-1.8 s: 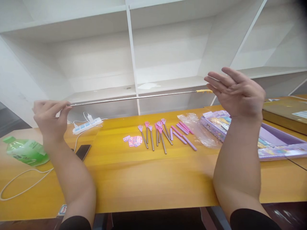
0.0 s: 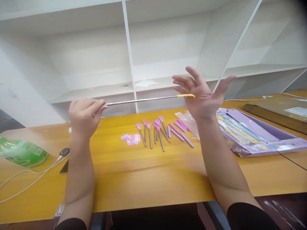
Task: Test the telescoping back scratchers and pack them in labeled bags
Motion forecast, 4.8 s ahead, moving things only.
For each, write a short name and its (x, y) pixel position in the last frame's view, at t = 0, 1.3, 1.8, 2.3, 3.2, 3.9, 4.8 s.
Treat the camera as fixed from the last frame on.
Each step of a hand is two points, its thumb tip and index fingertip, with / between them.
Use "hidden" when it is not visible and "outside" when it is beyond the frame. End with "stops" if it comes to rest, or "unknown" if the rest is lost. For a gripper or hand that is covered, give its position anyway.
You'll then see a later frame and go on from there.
yellow telescoping back scratcher: (141, 100) (199, 89) (199, 119) (194, 117) (175, 108) (162, 108) (156, 113)
clear plastic bag: hidden hidden (191, 123) (183, 117) (149, 93) (107, 100) (74, 102)
left hand: (107, 104)/(106, 107) (135, 117)/(137, 117) (133, 118)/(135, 121) (134, 118)/(135, 122) (149, 128)/(145, 115) (138, 117)/(134, 103) (119, 115)/(113, 93)
right hand: (187, 89)/(179, 66) (191, 90)/(190, 93) (192, 118)/(195, 116) unknown

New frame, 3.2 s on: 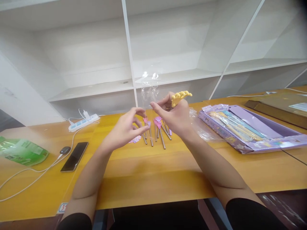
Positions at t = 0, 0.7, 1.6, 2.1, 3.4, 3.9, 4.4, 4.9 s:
yellow telescoping back scratcher: (177, 104) (163, 105) (157, 110) (156, 111) (137, 107) (129, 105) (121, 105) (122, 111)
clear plastic bag: (150, 89) (105, 97) (70, 99) (94, 105) (88, 99) (91, 99) (97, 104) (109, 107)
left hand: (150, 126)/(145, 113) (138, 115)/(134, 100) (118, 113)/(111, 89) (131, 107)/(132, 102) (120, 101)/(118, 101) (129, 105)/(129, 104) (130, 105)/(129, 104) (140, 112)/(140, 111)
right hand: (148, 103)/(157, 108) (160, 101)/(153, 111) (150, 108)/(148, 119) (146, 111)/(144, 106) (153, 113)/(155, 117) (149, 110)/(158, 108) (151, 112)/(154, 111) (149, 116)/(151, 119)

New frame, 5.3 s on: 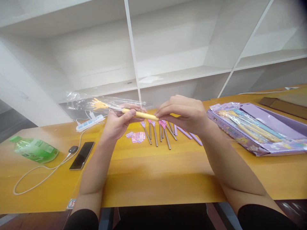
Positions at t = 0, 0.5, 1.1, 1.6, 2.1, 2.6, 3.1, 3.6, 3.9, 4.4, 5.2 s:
yellow telescoping back scratcher: (124, 111) (121, 111) (113, 107) (125, 111) (126, 113) (125, 115) (124, 119) (125, 114) (124, 113) (126, 115) (134, 103)
clear plastic bag: (108, 105) (109, 107) (108, 106) (115, 107) (114, 107) (112, 109) (114, 113) (113, 107) (112, 106) (115, 108) (125, 89)
left hand: (136, 110)/(136, 110) (143, 115)/(144, 113) (138, 112)/(140, 110) (152, 121)/(153, 118) (155, 129)/(155, 121) (156, 127)/(155, 120) (156, 131)/(153, 121) (153, 131)/(150, 119) (153, 133)/(150, 114) (155, 132)/(148, 118) (144, 117)/(145, 112)
right hand: (159, 116)/(157, 121) (158, 118)/(158, 121) (163, 110)/(154, 104) (155, 121)/(154, 123) (153, 121)/(154, 122) (151, 121)/(153, 113) (150, 123)/(160, 129) (150, 120)/(159, 129) (149, 120)/(159, 125) (149, 119)/(154, 129) (150, 122)/(154, 126)

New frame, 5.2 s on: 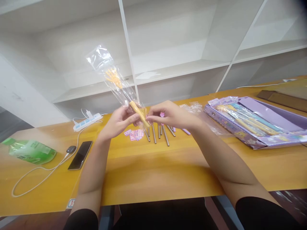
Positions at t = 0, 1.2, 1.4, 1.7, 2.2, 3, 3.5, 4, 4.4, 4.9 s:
yellow telescoping back scratcher: (129, 100) (130, 141) (129, 140) (130, 140) (130, 141) (133, 140) (134, 141) (134, 142) (139, 145) (140, 143)
clear plastic bag: (118, 86) (128, 130) (129, 131) (129, 131) (129, 131) (132, 132) (132, 132) (132, 132) (138, 136) (138, 136)
pink label card: hidden hidden hidden hidden hidden (141, 132) (140, 125) (146, 104) (139, 113) (136, 122)
left hand: (140, 115)/(140, 110) (125, 103)/(123, 105) (128, 105)/(126, 110) (123, 106)/(128, 107) (124, 110)/(131, 113) (127, 112)/(134, 114) (127, 112)/(134, 114) (125, 108)/(135, 113) (127, 110)/(139, 116) (127, 108)/(142, 119)
right hand: (145, 120)/(151, 123) (144, 157)/(141, 151) (141, 138)/(138, 135) (139, 136)/(138, 132) (140, 137)/(137, 131) (137, 131)/(138, 130) (137, 121)/(139, 118) (153, 101)/(150, 97) (146, 113)/(147, 112) (140, 120)/(136, 122)

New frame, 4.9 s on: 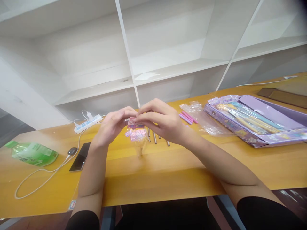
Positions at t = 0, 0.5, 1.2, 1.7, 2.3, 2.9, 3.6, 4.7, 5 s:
yellow telescoping back scratcher: (139, 144) (138, 144) (140, 144) (141, 144) (141, 143) (145, 140) (144, 141) (144, 145) (144, 145)
clear plastic bag: (138, 137) (137, 137) (139, 138) (139, 139) (139, 137) (142, 132) (141, 133) (143, 137) (143, 137)
pink label card: (135, 123) (134, 125) (136, 131) (136, 133) (137, 129) (136, 118) (137, 120) (141, 123) (142, 123)
left hand: (125, 109)/(141, 120) (123, 110)/(139, 121) (126, 116)/(145, 120) (124, 115)/(143, 115) (137, 124)/(144, 115) (139, 122)/(137, 103) (139, 123)/(138, 115) (136, 121)/(140, 120) (137, 120)/(140, 120)
right hand: (139, 120)/(135, 123) (138, 122)/(132, 122) (141, 123)/(135, 130) (145, 124)/(132, 129) (145, 119)/(141, 118) (140, 118)/(135, 115) (145, 119)/(140, 123) (138, 126)/(137, 118) (135, 128)/(136, 122)

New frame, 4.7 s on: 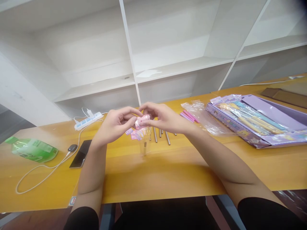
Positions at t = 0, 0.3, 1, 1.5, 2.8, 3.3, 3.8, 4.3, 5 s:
yellow telescoping back scratcher: (145, 143) (145, 143) (146, 143) (147, 144) (152, 139) (242, 101) (239, 109) (236, 119) (236, 119)
clear plastic bag: (144, 135) (144, 135) (146, 135) (147, 137) (151, 133) (235, 93) (233, 104) (231, 116) (231, 116)
pink label card: (142, 121) (143, 121) (146, 121) (146, 123) (149, 115) (218, 77) (213, 89) (208, 100) (208, 100)
left hand: (138, 119)/(141, 118) (138, 118)/(142, 118) (144, 130)/(145, 119) (144, 130)/(143, 123) (137, 121)/(136, 115) (136, 122)/(138, 115) (136, 122)/(138, 119) (136, 122)/(139, 120) (141, 122)/(143, 121)
right hand: (140, 124)/(138, 116) (136, 126)/(138, 120) (137, 124)/(148, 125) (140, 130)/(145, 129) (149, 146)/(152, 146) (244, 100)/(239, 97) unknown

